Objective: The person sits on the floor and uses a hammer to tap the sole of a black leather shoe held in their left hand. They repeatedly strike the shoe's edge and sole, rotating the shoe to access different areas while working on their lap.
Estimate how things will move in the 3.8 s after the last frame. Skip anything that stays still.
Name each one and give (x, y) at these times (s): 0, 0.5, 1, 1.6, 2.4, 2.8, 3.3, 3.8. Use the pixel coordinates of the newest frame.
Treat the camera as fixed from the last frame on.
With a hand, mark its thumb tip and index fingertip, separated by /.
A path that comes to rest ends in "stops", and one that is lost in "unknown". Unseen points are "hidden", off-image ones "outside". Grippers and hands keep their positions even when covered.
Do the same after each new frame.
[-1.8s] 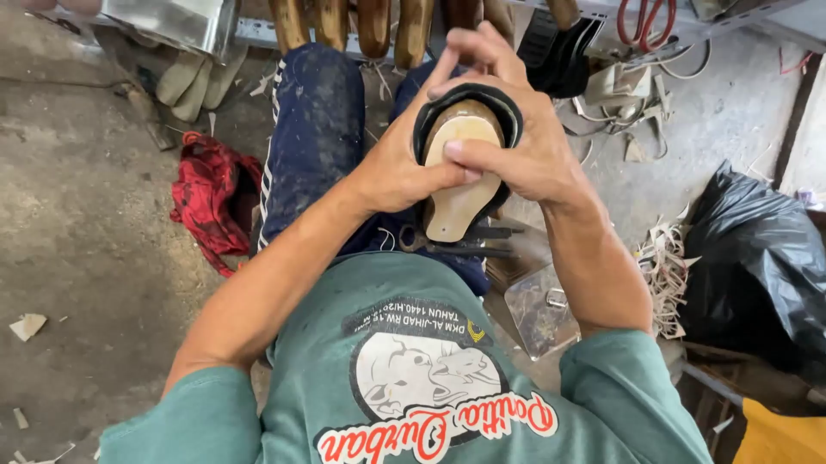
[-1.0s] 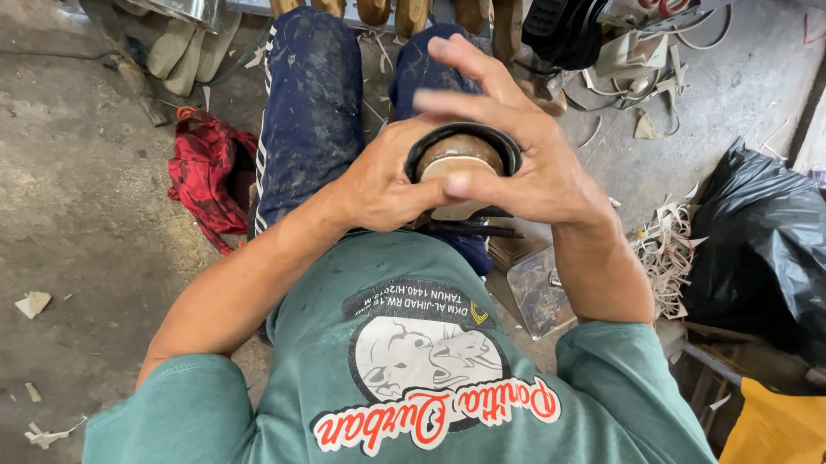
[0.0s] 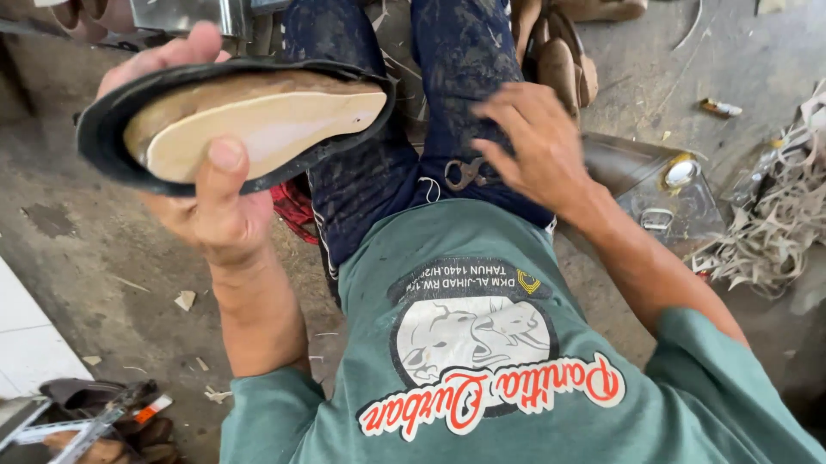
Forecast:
black leather shoe on a wooden last: (239, 126) (307, 76) (399, 134) (404, 145) (331, 85) (283, 59) (281, 52) (262, 38)
metal pincers with black handles: (490, 174) (529, 151) (485, 182) (512, 202) (434, 142) (389, 110) (393, 110) (364, 100)
left hand: (226, 139)/(154, 61) (329, 90)/(286, 38) (408, 150)/(406, 105) (420, 149)/(414, 106) (345, 102)/(330, 45) (311, 83)/(260, 3) (308, 71)/outside (292, 81)/outside
right hand: (472, 143)/(477, 112) (533, 191)/(497, 178) (490, 233)/(465, 200) (523, 249)/(513, 248) (445, 197)/(439, 171) (387, 149)/(384, 125) (402, 163)/(394, 134) (371, 145)/(364, 128)

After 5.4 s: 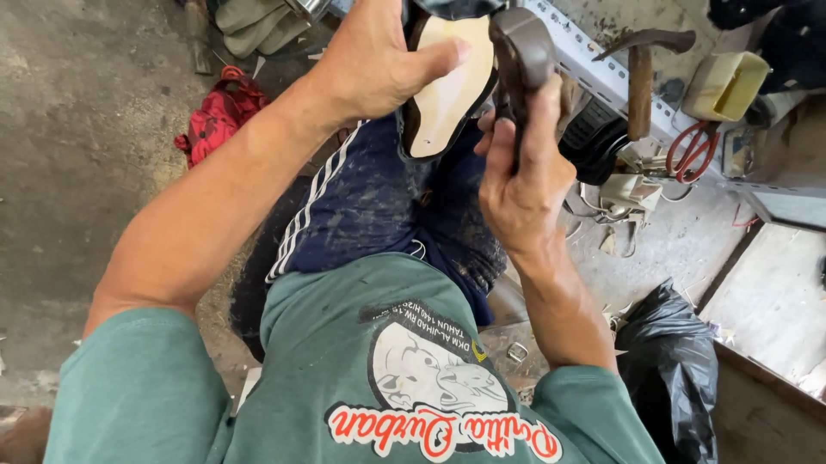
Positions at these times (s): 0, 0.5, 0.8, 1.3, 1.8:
black leather shoe on a wooden last: hidden (467, 136) (470, 144) (469, 175) (463, 145)
metal pincers with black handles: (520, 84) (484, 219) (461, 219) (470, 243) (459, 192)
right hand: (498, 117)/(517, 63) (479, 235)/(462, 233) (456, 240)/(444, 228) (466, 268)/(465, 277) (453, 215)/(449, 205)

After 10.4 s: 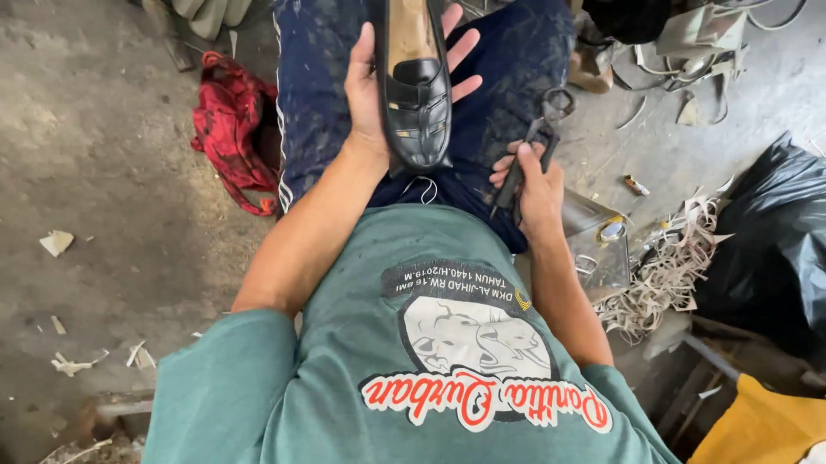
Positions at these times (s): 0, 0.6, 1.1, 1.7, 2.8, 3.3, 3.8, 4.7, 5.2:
black leather shoe on a wooden last: (416, 77) (408, 93) (417, 88) (476, 55) (475, 61) (528, 63) (404, 53) (424, 83) (424, 85)
metal pincers with black handles: (536, 144) (542, 132) (540, 136) (535, 138) (516, 140) (562, 195) (574, 168) (548, 126) (552, 122)
left hand: (367, 32)/(436, 6) (364, 46)/(419, 26) (381, 48)/(451, 28) (468, 93)/(420, 0) (474, 94)/(462, 20) (484, 121)/outside outside (395, 41)/(447, 29) (390, 38)/(430, 23)
right hand: (524, 147)/(511, 151) (524, 134)/(508, 140) (525, 135)/(510, 140) (511, 160)/(503, 145) (505, 166)/(490, 161) (550, 237)/(518, 219) (558, 187)/(538, 178) (530, 128)/(520, 127) (530, 127)/(520, 127)

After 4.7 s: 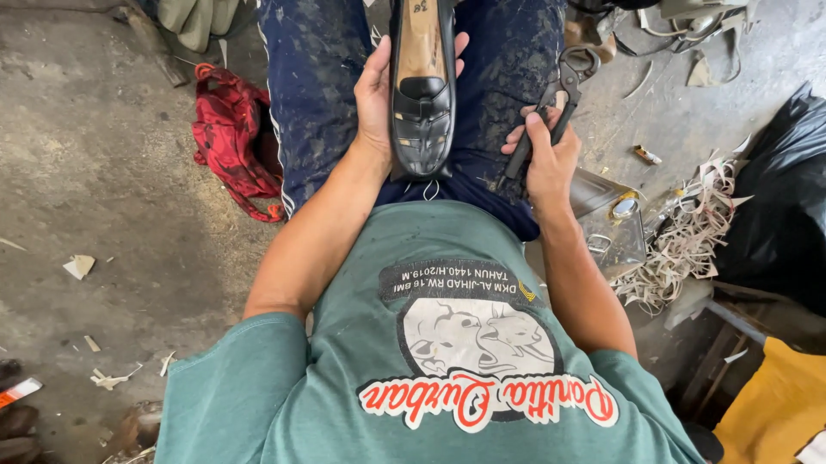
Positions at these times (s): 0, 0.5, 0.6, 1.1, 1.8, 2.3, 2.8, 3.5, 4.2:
black leather shoe on a wooden last: (421, 80) (421, 80) (420, 82) (419, 81) (448, 92) (452, 72) (454, 77) (442, 85) (455, 62)
metal pincers with black handles: (552, 110) (557, 104) (556, 106) (552, 111) (473, 190) (473, 190) (473, 190) (505, 195) (577, 151)
left hand: (387, 39)/(440, 21) (382, 35)/(421, 15) (383, 40)/(420, 18) (384, 42)/(420, 25) (412, 39)/(449, 44) (405, 22)/(437, 34) (410, 15)/(458, 27) (386, 22)/(446, 21) outside/(418, 12)
right hand: (534, 113)/(524, 113) (534, 113)/(524, 112) (534, 113)/(523, 112) (531, 123)/(520, 125) (478, 143)/(497, 93) (479, 126)/(497, 96) (516, 133)/(519, 83) (534, 202)/(531, 193) (549, 171)/(537, 173)

